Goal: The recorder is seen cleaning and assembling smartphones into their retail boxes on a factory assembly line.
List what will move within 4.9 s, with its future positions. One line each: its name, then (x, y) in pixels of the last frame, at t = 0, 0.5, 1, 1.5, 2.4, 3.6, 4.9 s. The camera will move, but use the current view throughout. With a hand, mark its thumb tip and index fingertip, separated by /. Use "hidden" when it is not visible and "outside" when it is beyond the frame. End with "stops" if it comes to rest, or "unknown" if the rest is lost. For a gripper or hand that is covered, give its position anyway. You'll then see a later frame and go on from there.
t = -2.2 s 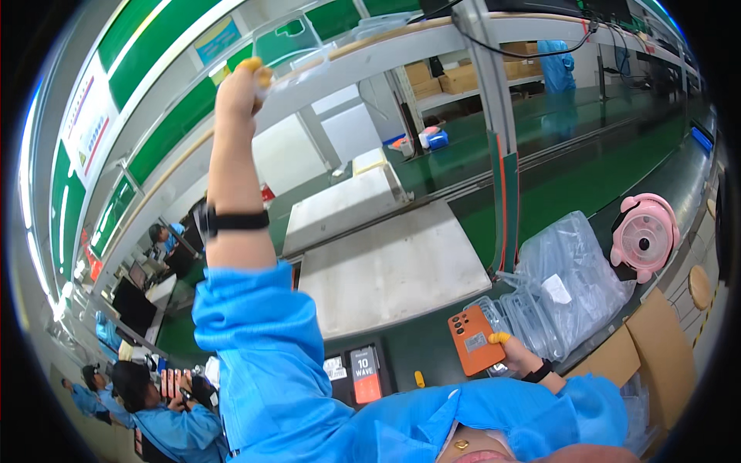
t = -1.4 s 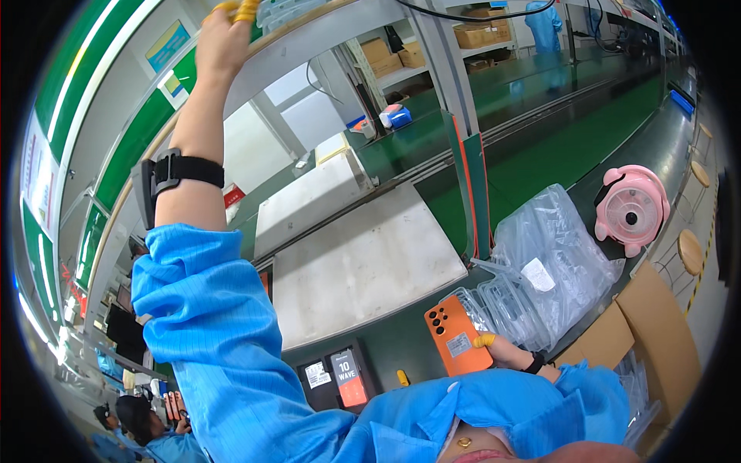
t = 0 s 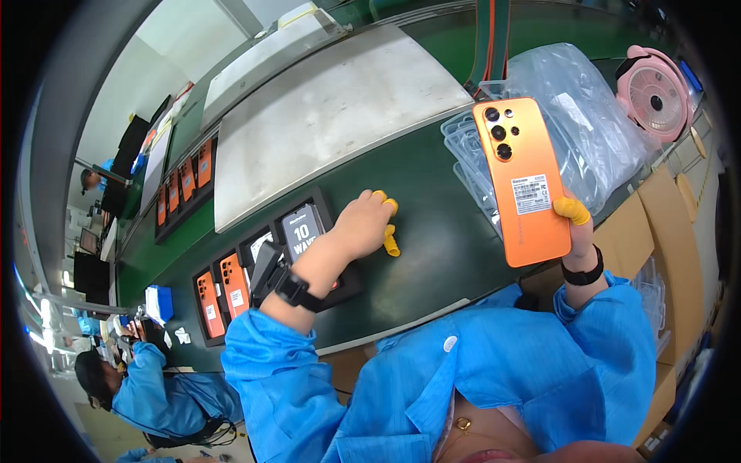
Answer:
orange smartphone: (522, 182) (463, 227) (317, 240) (259, 269) (267, 273) stops
yellow finger cot: (391, 242) (382, 242) (343, 279) (337, 282) (322, 291) (421, 309) hidden
left hand: (386, 230)/(388, 215) (374, 238)/(367, 237) (323, 257)/(326, 248) (242, 265)/(249, 259) (285, 272)/(301, 258) (431, 305)/(419, 281) (389, 301)/(387, 295)
right hand: (556, 198)/(522, 170) (476, 236)/(462, 226) (346, 272)/(353, 258) (262, 315)/(274, 284) (413, 324)/(382, 248) (459, 338)/(441, 278) (482, 380)/(454, 365)

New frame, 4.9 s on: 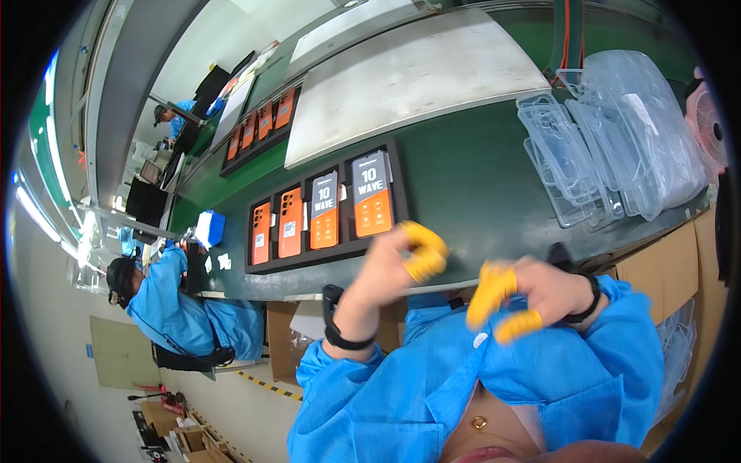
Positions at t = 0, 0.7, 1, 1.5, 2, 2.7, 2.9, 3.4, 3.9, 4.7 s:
orange smartphone: (324, 211) (329, 209) (326, 203) (480, 188) (499, 235) (497, 238) (506, 232) (488, 235) (462, 237) (449, 226)
clear phone case: hidden (490, 203) (483, 231) (477, 233) (491, 217) (489, 220) (500, 214) (488, 235) (463, 236) (452, 224)
left hand: (435, 253)/(435, 248) (330, 220)/(313, 222) (313, 201)/(312, 204) (463, 248)/(431, 188) (455, 260)/(447, 210) (448, 258)/(447, 207) (456, 258)/(451, 205) (461, 271)/(445, 213) (453, 268)/(436, 240) (463, 280)/(459, 255)
right hand: (508, 355)/(485, 328) (525, 230)/(524, 215) (502, 239)/(505, 223) (492, 197)/(499, 183) (502, 251)/(502, 230) (496, 262)/(493, 219) (504, 260)/(493, 228) (500, 262)/(489, 197) (461, 271)/(483, 192) (437, 256)/(440, 219)

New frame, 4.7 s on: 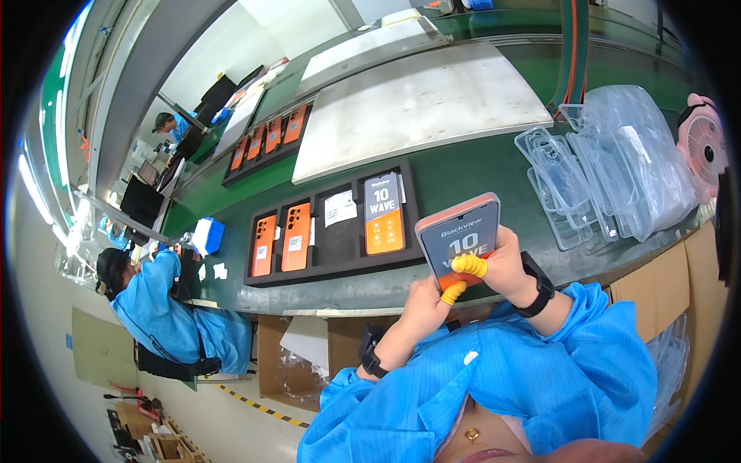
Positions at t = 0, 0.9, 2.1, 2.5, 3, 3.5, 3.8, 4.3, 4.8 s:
orange smartphone: (462, 243) (336, 225) stops
orange smartphone: (296, 236) (295, 235) (505, 265) (494, 258) (467, 261) (470, 260) (467, 259) (461, 254) (440, 242)
clear phone case: hidden (490, 253) (491, 257) (487, 262) (462, 262) (465, 261) (465, 258) (464, 254) (443, 243)
left hand: (468, 297)/(464, 274) (295, 241)/(278, 247) (469, 305)/(448, 241) (466, 293)/(450, 247) (466, 296)/(434, 254) (447, 278)/(435, 264) (444, 277)/(432, 253) (464, 288)/(460, 273) (451, 283)/(445, 274)
right hand: (452, 269)/(453, 236) (511, 280)/(510, 265) (505, 272)/(497, 261) (486, 286)/(484, 239) (451, 291)/(475, 219) (469, 274)/(477, 237) (469, 273)/(485, 240) (454, 277)/(457, 244) (437, 252)/(447, 231)

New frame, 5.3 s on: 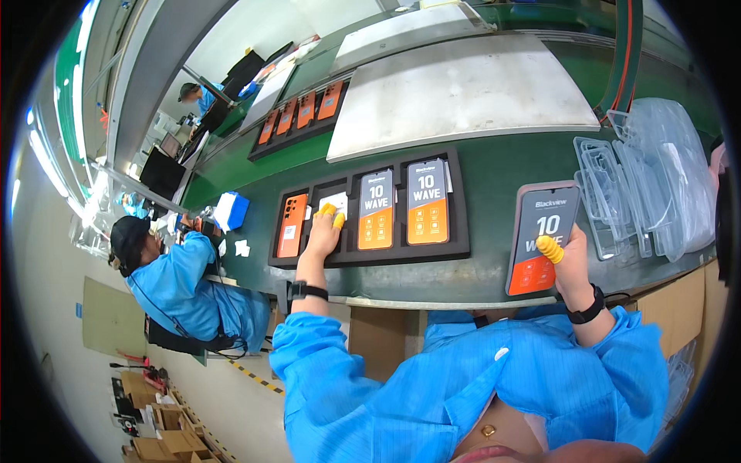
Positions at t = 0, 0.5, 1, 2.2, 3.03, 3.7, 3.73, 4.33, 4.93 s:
orange smartphone: (542, 238) (480, 228) (322, 214) (333, 217) stops
orange smartphone: (291, 226) (291, 226) (291, 226) (279, 217) (537, 270) (525, 260) (526, 264) (511, 261) (485, 243)
clear phone case: (542, 238) (481, 228) (322, 214) hidden hidden hidden hidden hidden hidden
clear phone case: hidden hidden (600, 185) (534, 263) (531, 257) (526, 261) (527, 264) (514, 262) (486, 245)
left hand: (344, 216)/(335, 207) (455, 261)/(465, 249) (306, 217)/(313, 222) (274, 217)/(278, 217) (492, 280)/(493, 230) (498, 291)/(497, 235) (499, 295)/(500, 239) (502, 276)/(483, 251) (503, 303)/(509, 281)
right hand: (539, 238)/(541, 216) (480, 230)/(480, 207) (594, 208)/(609, 185) (540, 276)/(546, 261) (547, 287)/(550, 275) (539, 277)/(543, 219) (540, 279)/(544, 216) (513, 293)/(546, 221) (482, 279)/(486, 249)

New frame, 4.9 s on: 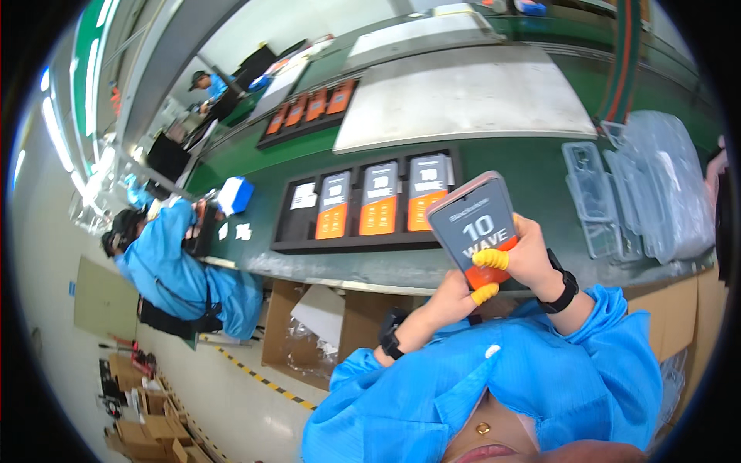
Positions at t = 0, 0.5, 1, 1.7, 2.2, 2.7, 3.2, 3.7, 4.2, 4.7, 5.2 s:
orange smartphone: (379, 199) (379, 199) (379, 199) (492, 104) (518, 94) stops
orange smartphone: (332, 205) (332, 205) (332, 205) (443, 110) (475, 96) stops
orange smartphone: (476, 231) (294, 194) (299, 211) (393, 115) (432, 101) stops
orange smartphone: (340, 97) (340, 97) (340, 97) (340, 97) (340, 97) (332, 100) (324, 122) (386, 181) (458, 182) stops
black foam tray: (366, 201) (366, 201) (370, 199) (465, 109) (495, 99) stops
black foam tray: (308, 113) (308, 113) (308, 113) (308, 113) (309, 106) (304, 114) (308, 132) (350, 186) (403, 202) (412, 203) (412, 203)
clear phone case: (476, 231) (292, 193) hidden hidden hidden hidden hidden hidden hidden hidden hidden
left hand: (492, 291)/(498, 270) (288, 216)/(295, 218) (273, 228)/(268, 233) (367, 126)/(368, 132) (360, 94)/(345, 95) (340, 118)/(327, 117) (311, 156)/(301, 150) (385, 250)/(368, 236) (470, 266)/(455, 243) (508, 254)/(503, 241) (543, 263)/(539, 247)
right hand: (471, 259)/(476, 233) (482, 221)/(494, 198) (473, 230)/(486, 207) (502, 155)/(518, 134) (470, 260)/(464, 247) (477, 255)/(470, 246) (471, 245)/(466, 240) (468, 243)/(468, 234) (565, 214)/(579, 199) (587, 193)/(597, 179) (587, 201)/(592, 184)

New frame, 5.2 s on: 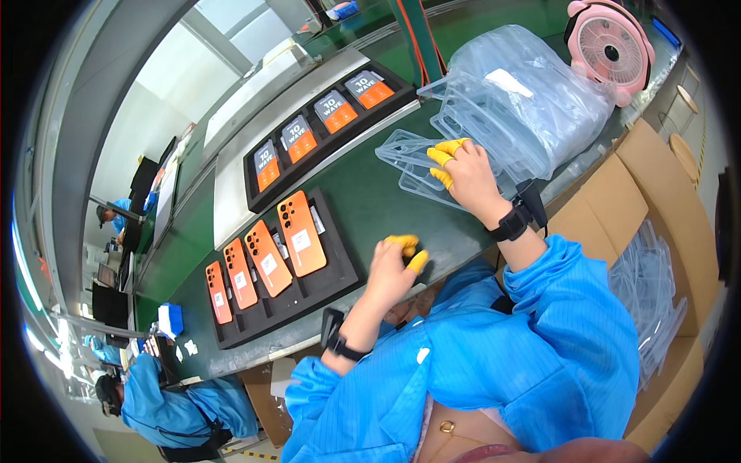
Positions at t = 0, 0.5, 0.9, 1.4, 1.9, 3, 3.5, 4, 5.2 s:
orange smartphone: (301, 234) (301, 234) (301, 234) (301, 232) (305, 229) (396, 255) (388, 255) (388, 252) (313, 243)
clear phone case: (419, 156) (411, 164) (406, 241) (408, 247) (401, 252) (396, 258) (388, 255) (388, 252) (314, 243)
clear phone case: hidden hidden (415, 144) (415, 144) (415, 144) (415, 144) (415, 144) (415, 144) (390, 143)
left hand: (423, 256)/(413, 242) (393, 209)/(390, 201) (287, 287)/(290, 276) (316, 257)/(293, 258) (300, 238)/(298, 235) (388, 287)/(362, 243) (393, 293)/(359, 256) (373, 272)/(358, 262) (316, 265)/(309, 268)
right hand: (436, 174)/(432, 155) (457, 215)/(455, 194) (462, 274)/(462, 260) (434, 217)/(434, 198) (419, 237)/(413, 221) (420, 265)/(407, 220) (403, 278)/(404, 211) (399, 264)/(401, 225) (423, 168)/(417, 160)

